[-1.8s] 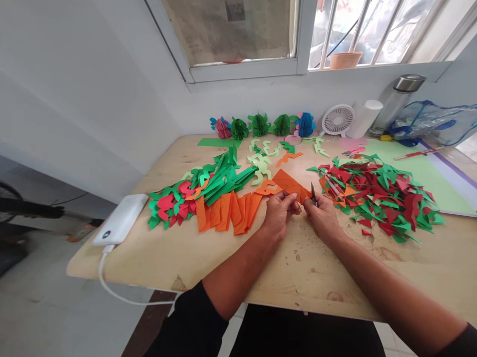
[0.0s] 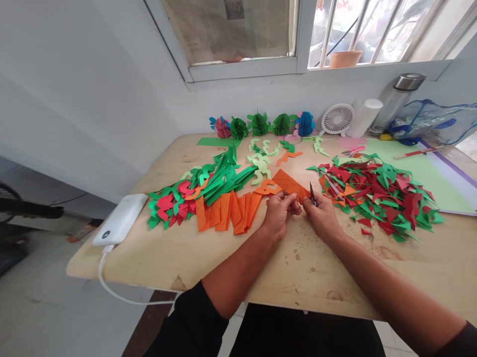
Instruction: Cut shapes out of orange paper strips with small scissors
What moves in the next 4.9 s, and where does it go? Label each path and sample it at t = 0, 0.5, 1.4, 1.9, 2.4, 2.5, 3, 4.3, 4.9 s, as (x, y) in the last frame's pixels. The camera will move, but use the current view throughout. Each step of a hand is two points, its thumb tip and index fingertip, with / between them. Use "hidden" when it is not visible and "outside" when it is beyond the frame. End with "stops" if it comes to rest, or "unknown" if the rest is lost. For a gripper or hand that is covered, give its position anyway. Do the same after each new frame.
folded orange paper strip: (291, 185) (291, 185) (291, 185) (291, 184) (291, 184) (291, 183) (290, 183) (285, 182) (282, 181)
left hand: (299, 195)/(294, 199) (299, 194)/(294, 199) (298, 194)/(295, 199) (299, 195)/(295, 198) (298, 194)/(295, 198) (298, 193)/(295, 198) (297, 193)/(294, 198) (292, 189)/(289, 194) (290, 187)/(285, 193)
right hand: (304, 200)/(308, 208) (303, 201)/(304, 208) (303, 201)/(304, 208) (303, 200)/(307, 209) (304, 199)/(305, 207) (304, 199)/(305, 207) (305, 200)/(310, 208) (306, 189)/(309, 207) (300, 197)/(298, 205)

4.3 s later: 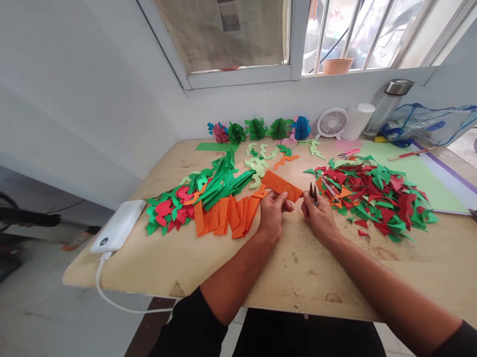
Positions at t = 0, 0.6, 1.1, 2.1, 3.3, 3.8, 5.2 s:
right hand: (302, 191)/(306, 209) (297, 199)/(296, 208) (299, 198)/(299, 208) (301, 198)/(300, 206) (299, 199)/(301, 209) (299, 199)/(300, 209) (301, 196)/(308, 213)

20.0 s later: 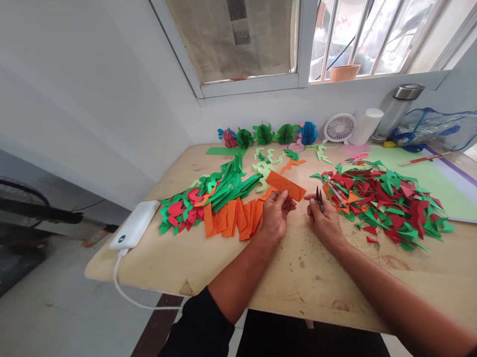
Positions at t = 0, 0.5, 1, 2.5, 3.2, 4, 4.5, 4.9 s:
small black scissors: (319, 199) (315, 202) (305, 198) stops
right hand: (310, 199)/(305, 200) (317, 196)/(303, 207) (305, 202)/(300, 213) (305, 201)/(305, 216) (306, 199)/(303, 213) (307, 198)/(305, 214) (308, 198)/(307, 215) (308, 198)/(304, 212)

